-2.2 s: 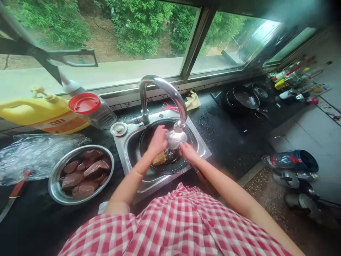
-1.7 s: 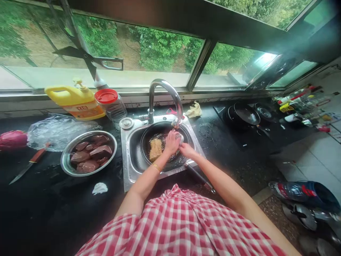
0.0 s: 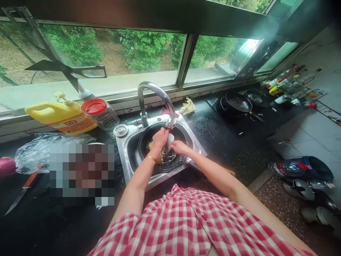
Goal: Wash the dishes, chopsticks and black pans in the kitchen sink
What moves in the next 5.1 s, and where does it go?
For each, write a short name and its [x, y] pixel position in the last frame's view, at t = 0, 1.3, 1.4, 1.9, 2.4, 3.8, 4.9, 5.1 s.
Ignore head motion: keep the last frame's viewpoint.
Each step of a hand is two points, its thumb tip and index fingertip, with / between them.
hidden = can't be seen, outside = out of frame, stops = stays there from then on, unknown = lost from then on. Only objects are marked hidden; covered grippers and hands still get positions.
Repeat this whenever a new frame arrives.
left hand: [171, 132]/[168, 134] [171, 136]/[171, 132] [170, 136]/[170, 132] [169, 138]/[169, 134] [172, 137]/[173, 133] [173, 141]/[174, 136] [173, 133]/[174, 132] [174, 135]/[176, 133]
right hand: [172, 146]/[172, 149] [173, 143]/[175, 144] [173, 143]/[177, 144] [175, 142]/[179, 143] [175, 145]/[178, 146] [175, 145]/[177, 145] [172, 148]/[174, 148] [173, 149]/[174, 149]

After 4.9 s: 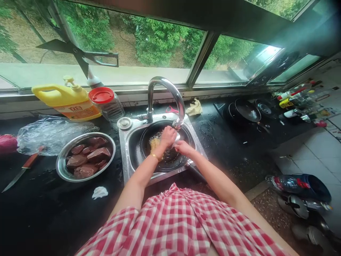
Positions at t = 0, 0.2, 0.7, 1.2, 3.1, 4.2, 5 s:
left hand: [177, 133]/[178, 131] [178, 134]/[179, 133] [177, 133]/[178, 132] [167, 132]/[168, 129] [170, 135]/[172, 135] unknown
right hand: [174, 147]/[176, 148] [175, 148]/[177, 149] [174, 147]/[177, 148] [177, 141]/[180, 143] [179, 146]/[181, 145] [174, 152]/[175, 150] [171, 151]/[171, 149]

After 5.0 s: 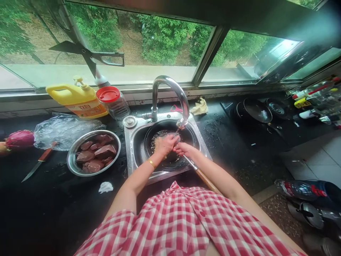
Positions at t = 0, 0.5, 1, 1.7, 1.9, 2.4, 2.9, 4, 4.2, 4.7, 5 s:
metal ladle with wooden handle: [192, 164] [196, 163] [195, 162] [195, 161] [194, 162] [202, 148] [216, 149] [221, 154] stops
yellow-brown scrubbing sponge: [158, 144] [158, 144] [158, 144] [158, 144] [158, 144] [158, 144] [158, 144] [166, 155] [179, 136] [197, 149] [174, 161]
left hand: [171, 140]/[175, 135] [175, 139]/[178, 135] [173, 138]/[176, 134] [170, 139]/[174, 135] [172, 137]/[176, 133] [169, 139]/[170, 135] [173, 135]/[173, 133] [164, 147]/[162, 140] [176, 134]/[173, 126] [190, 152]/[195, 155] [169, 163]/[168, 165]
right hand: [174, 151]/[174, 149] [177, 148]/[179, 146] [176, 147]/[178, 144] [177, 145]/[179, 142] [178, 146]/[180, 144] [187, 138]/[184, 129] [199, 142]/[195, 139] [194, 171]/[196, 174] [196, 175]/[194, 175] stops

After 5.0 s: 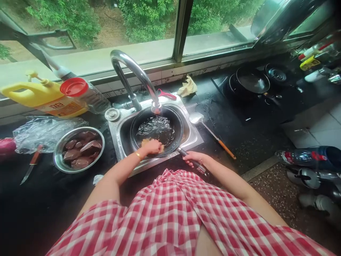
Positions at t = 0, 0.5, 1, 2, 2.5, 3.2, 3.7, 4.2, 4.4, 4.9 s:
black frying pan with black handle: [157, 132] [157, 132] [163, 131] [168, 145] [167, 145] [164, 143] [164, 144] [165, 143] [165, 143] [171, 142]
yellow-brown scrubbing sponge: [160, 148] [161, 126] [160, 141] [156, 117] [173, 117] [153, 119] [162, 115] [158, 129] [156, 134] [182, 157]
left hand: [159, 150]/[158, 152] [162, 124]/[161, 117] [161, 144]/[164, 145] [157, 123]/[158, 117] [172, 125]/[173, 114] [152, 123]/[153, 118] [160, 121]/[163, 114] unknown
right hand: [183, 160]/[184, 158] [182, 162]/[182, 159] [187, 164]/[189, 160] [194, 189]/[194, 182] [188, 193]/[190, 190] [191, 185]/[190, 181] [189, 189]/[188, 186] [188, 189]/[187, 185] [187, 190]/[187, 187] [193, 190]/[194, 186]

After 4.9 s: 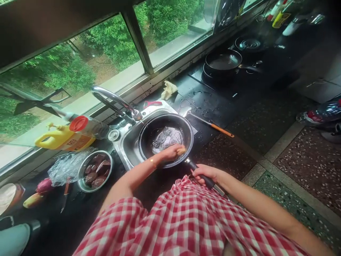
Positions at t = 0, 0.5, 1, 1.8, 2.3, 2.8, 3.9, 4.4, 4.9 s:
black frying pan with black handle: [166, 140] [166, 141] [167, 141] [165, 141] [163, 138] [161, 120] [152, 146] stops
yellow-brown scrubbing sponge: [181, 150] [179, 135] [164, 132] [166, 119] [161, 147] [152, 132] [170, 121] [163, 118] [152, 142]
left hand: [174, 151]/[181, 148] [177, 136]/[180, 134] [162, 134]/[163, 132] [173, 124]/[167, 117] [158, 149]/[162, 147] [154, 136]/[156, 131] [169, 129]/[173, 122] [161, 124]/[166, 118] [151, 141]/[152, 135]
right hand: [193, 175]/[194, 171] [192, 175]/[194, 172] [192, 175]/[190, 172] [190, 175]/[189, 171] [187, 169]/[186, 165] [187, 152]/[188, 146] [185, 173]/[182, 169] [185, 173]/[182, 170] [182, 172]/[179, 169]

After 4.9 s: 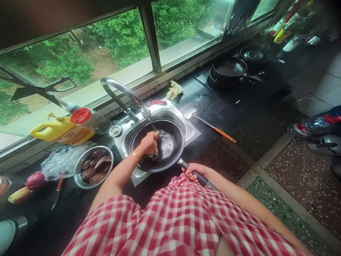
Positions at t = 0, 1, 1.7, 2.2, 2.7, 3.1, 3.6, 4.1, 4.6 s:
black frying pan with black handle: [157, 145] [159, 141] [158, 142] [159, 141] [163, 138] [164, 139] [165, 138] [163, 140] [162, 139]
yellow-brown scrubbing sponge: [155, 142] [181, 131] [166, 124] [157, 119] [165, 158] [148, 123] [181, 128] [146, 133] [165, 155]
left hand: [155, 141]/[156, 134] [178, 140]/[184, 135] unknown

